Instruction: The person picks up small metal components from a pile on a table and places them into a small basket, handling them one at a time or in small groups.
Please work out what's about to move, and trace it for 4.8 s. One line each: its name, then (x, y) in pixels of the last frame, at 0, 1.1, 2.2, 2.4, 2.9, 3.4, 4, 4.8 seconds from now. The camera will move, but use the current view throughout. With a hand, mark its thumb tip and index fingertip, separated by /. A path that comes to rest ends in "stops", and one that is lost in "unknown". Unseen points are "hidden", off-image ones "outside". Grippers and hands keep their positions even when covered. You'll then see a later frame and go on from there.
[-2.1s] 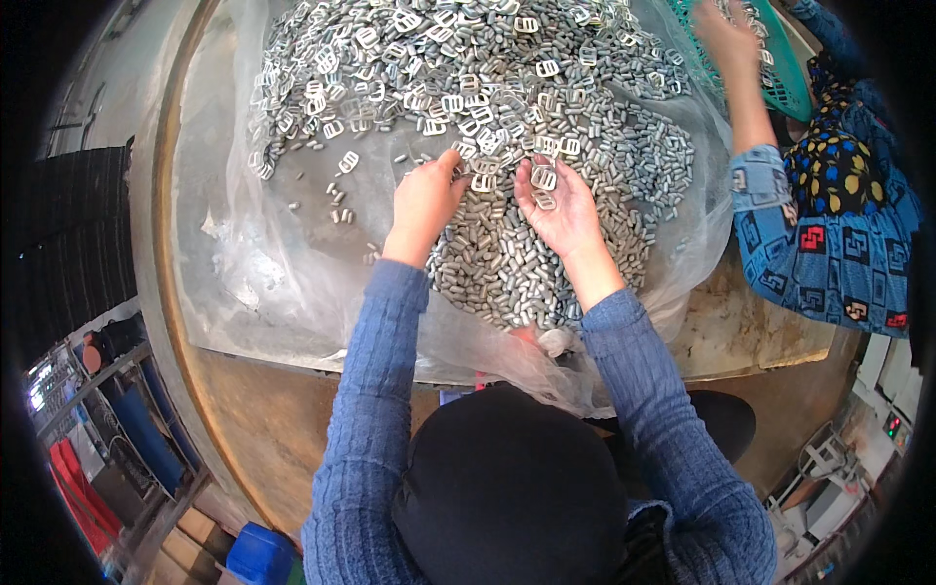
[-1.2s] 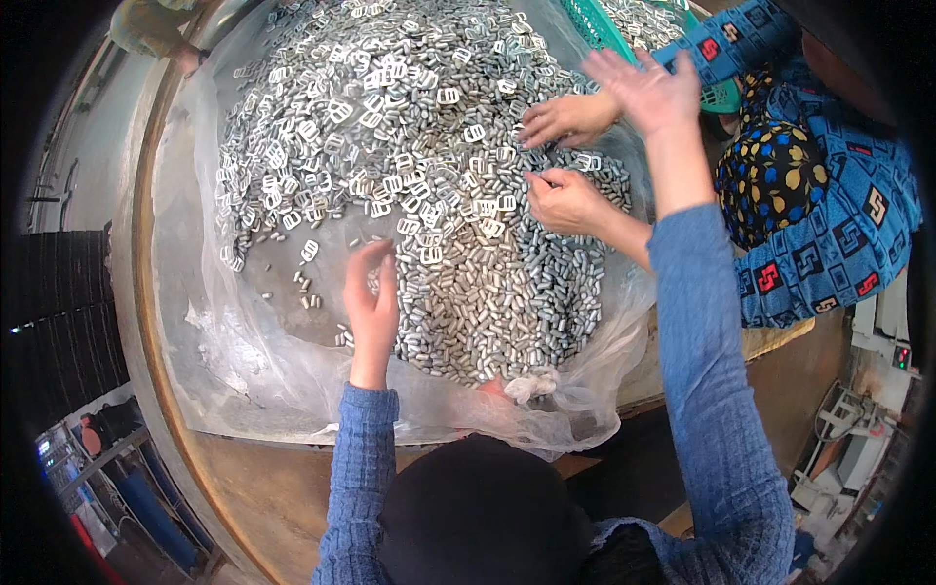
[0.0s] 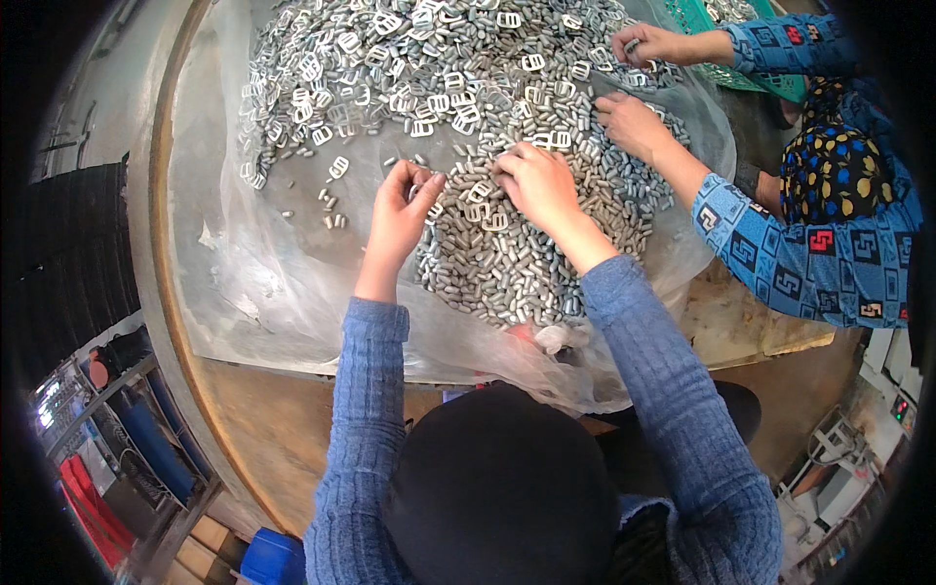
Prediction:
bunch of silver metal buckles: (505, 174) (549, 186) (562, 158) (566, 163) (555, 154) (538, 164) (551, 193) hidden
bunch of silver metal buckles: (415, 190) (445, 177) (458, 183) (469, 152) (460, 160) hidden hidden hidden
left hand: (446, 182)/(426, 189) (470, 176)/(461, 173) (476, 186)/(470, 177) (481, 159)/(482, 144) (481, 158)/(473, 152) (480, 176)/(472, 159) (522, 177)/(512, 164) (484, 216)/(489, 192)
right hand: (504, 178)/(500, 164) (540, 173)/(540, 170) (543, 153)/(548, 150) (583, 154)/(573, 152) (543, 153)/(551, 146) (538, 172)/(542, 158) (567, 165)/(541, 161) (606, 98)/(585, 91)

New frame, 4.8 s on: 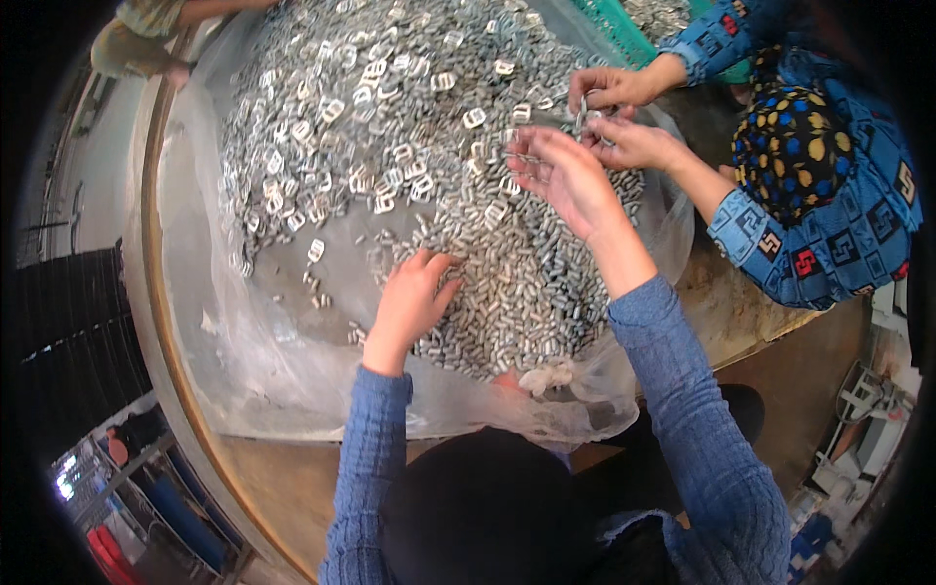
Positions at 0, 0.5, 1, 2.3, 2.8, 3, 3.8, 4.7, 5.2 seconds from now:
bunch of silver metal buckles: hidden hidden hidden (366, 256) (378, 285) (375, 275) (417, 275) (451, 289) (427, 280)
bunch of silver metal buckles: hidden hidden hidden (491, 247) (452, 236) (458, 237) (517, 243) (536, 270) (500, 288)
left hand: (449, 278)/(450, 254) (455, 221)/(449, 178) (424, 282)/(426, 266) (386, 252)/(383, 251) (365, 268)/(370, 274) (357, 256)/(368, 261) (447, 277)/(447, 252) (461, 296)/(452, 273) (445, 285)/(440, 281)
right hand: (538, 140)/(519, 137) (487, 223)/(485, 187) (534, 249)/(524, 230) (481, 240)/(485, 246) (455, 243)/(457, 233) (462, 241)/(460, 232) (523, 199)/(522, 226) (513, 276)/(519, 267) (504, 270)/(491, 264)

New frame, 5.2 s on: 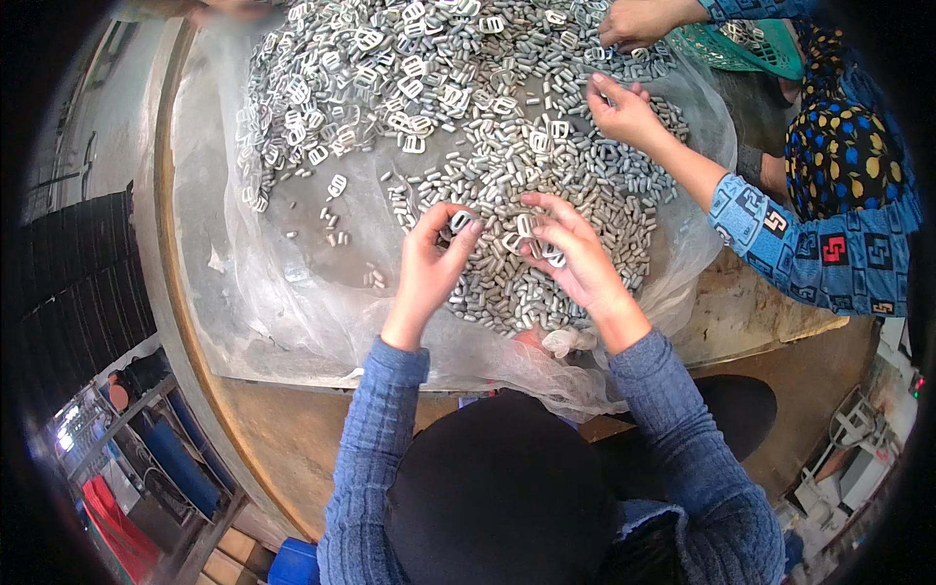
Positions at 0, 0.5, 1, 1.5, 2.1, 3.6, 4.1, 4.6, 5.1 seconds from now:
bunch of silver metal buckles: (535, 240) (554, 188) hidden hidden hidden hidden hidden hidden hidden
bunch of silver metal buckles: hidden hidden hidden hidden (530, 258) (558, 221) (565, 233) hidden hidden
bunch of silver metal buckles: hidden hidden hidden hidden hidden (488, 179) (434, 201) hidden hidden
left hand: (477, 230)/(472, 226) (491, 245)/(500, 222) (457, 224)/(456, 207) (508, 235)/(503, 219) (486, 259)/(480, 250) (491, 187)/(480, 175) (431, 196)/(428, 186) (561, 243)/(568, 213) (401, 230)/(394, 203)
right hand: (542, 221)/(528, 214) (569, 156)/(544, 155) outside (558, 142)/(558, 123) (529, 269)/(519, 242) (550, 226)/(560, 215) (550, 242)/(568, 227) (558, 184)/(539, 185) outside

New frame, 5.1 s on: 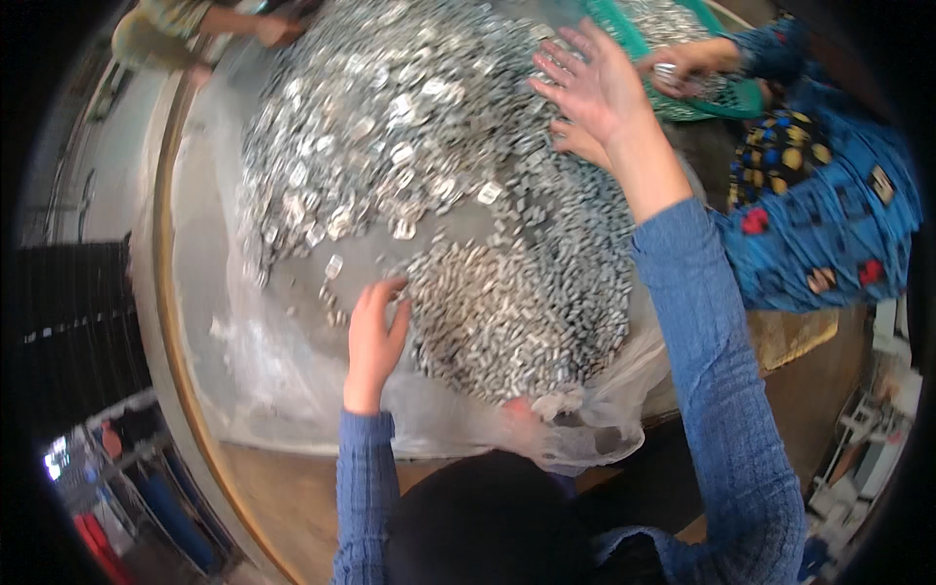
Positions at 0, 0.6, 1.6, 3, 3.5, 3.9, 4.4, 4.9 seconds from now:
bunch of silver metal buckles: hidden hidden (518, 251) (488, 272) (506, 260) (520, 268) hidden hidden
bunch of silver metal buckles: hidden hidden (434, 273) (408, 268) (448, 275) hidden hidden hidden
left hand: (408, 304)/(401, 278) (414, 182)/(366, 174) (451, 274)/(448, 268) (426, 260)/(420, 263) (453, 275)/(445, 266) (499, 299)/(499, 257) (406, 295)/(405, 271) (420, 290)/(414, 279)
right hand: (597, 31)/(567, 41) (478, 207)/(485, 157) (513, 258)/(525, 252) (481, 277)/(492, 262) (513, 247)/(502, 240) (528, 227)/(516, 229) (625, 87)/(599, 82) (490, 280)/(496, 270)

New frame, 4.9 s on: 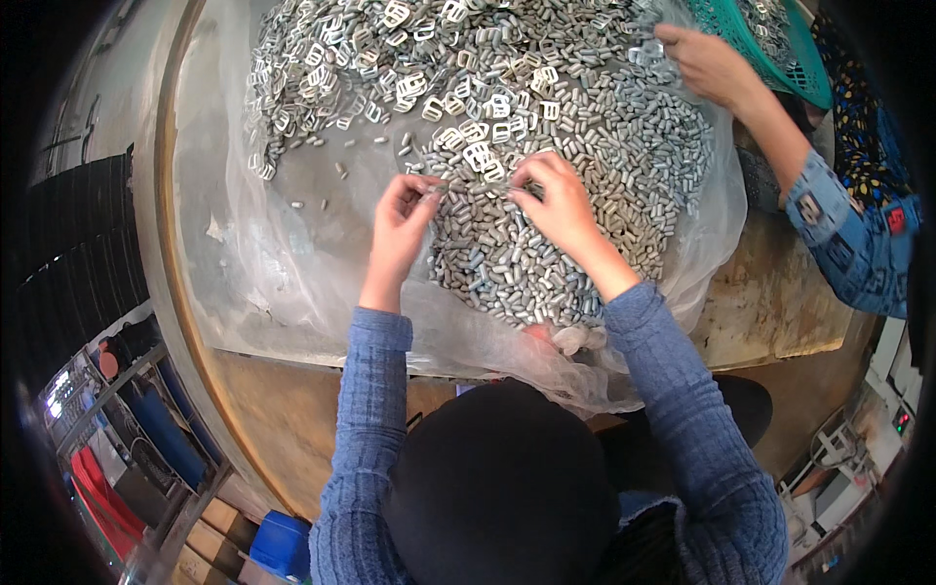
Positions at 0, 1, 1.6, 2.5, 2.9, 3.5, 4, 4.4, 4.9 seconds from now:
bunch of silver metal buckles: (519, 187) (538, 151) (581, 220) (601, 304) (620, 225) (588, 212) (590, 248) (580, 220) (566, 183)
bunch of silver metal buckles: (433, 192) (473, 152) (512, 217) (553, 291) (487, 252) (513, 201) (530, 235) (460, 250) (477, 168)
left hand: (433, 196)/(428, 184) (488, 156)/(489, 152) (531, 217)/(526, 216) (550, 298)/(538, 294) (501, 209)/(501, 208) (532, 191)/(528, 202) (539, 234)/(535, 231) (440, 202)/(464, 206) (492, 168)/(481, 160)
right hand: (514, 193)/(522, 183) (524, 160)/(529, 146) (568, 228)/(558, 213) (573, 307)/(578, 292) (598, 223)/(598, 209) (569, 206)/(564, 194) (574, 249)/(579, 240) (565, 226)/(568, 206) (554, 190)/(559, 182)

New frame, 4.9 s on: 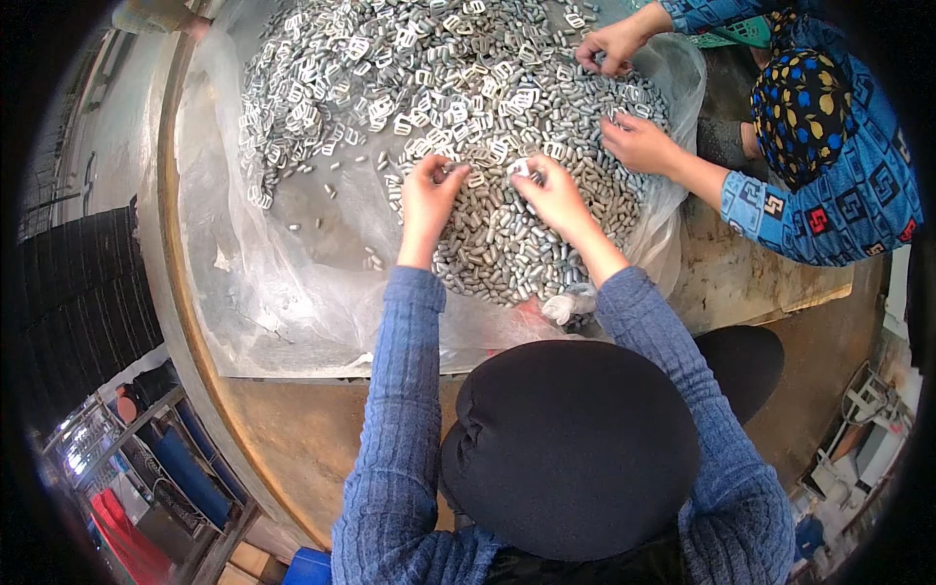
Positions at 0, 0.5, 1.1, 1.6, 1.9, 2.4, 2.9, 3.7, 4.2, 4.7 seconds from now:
bunch of silver metal buckles: (525, 171) (504, 149) (534, 190) (553, 208) (533, 245) (529, 242) outside hidden hidden hidden
bunch of silver metal buckles: (443, 173) (450, 186) (460, 205) (500, 214) (503, 211) (486, 232) hidden hidden hidden hidden
bunch of silver metal buckles: hidden hidden hidden hidden hidden hidden hidden (519, 179) (545, 184) (484, 164)
bunch of silver metal buckles: hidden hidden hidden hidden hidden hidden hidden (464, 178) (500, 200) (450, 160)
left hand: (456, 170)/(446, 165) (479, 161)/(461, 144) (452, 177)/(457, 183) (507, 218)/(504, 225) (495, 213)/(489, 229) (495, 227)/(487, 233) (470, 242)/(467, 208) (470, 181)/(461, 170) (508, 198)/(494, 187) (453, 167)/(437, 160)
right hand: (515, 179)/(519, 172) (502, 155)/(507, 143) (540, 178)/(538, 170) (535, 209)/(536, 198) (525, 241)/(529, 231) (533, 220)/(515, 218) (698, 11)/outside (532, 180)/(534, 173) (546, 165)/(539, 162) (483, 174)/(488, 160)

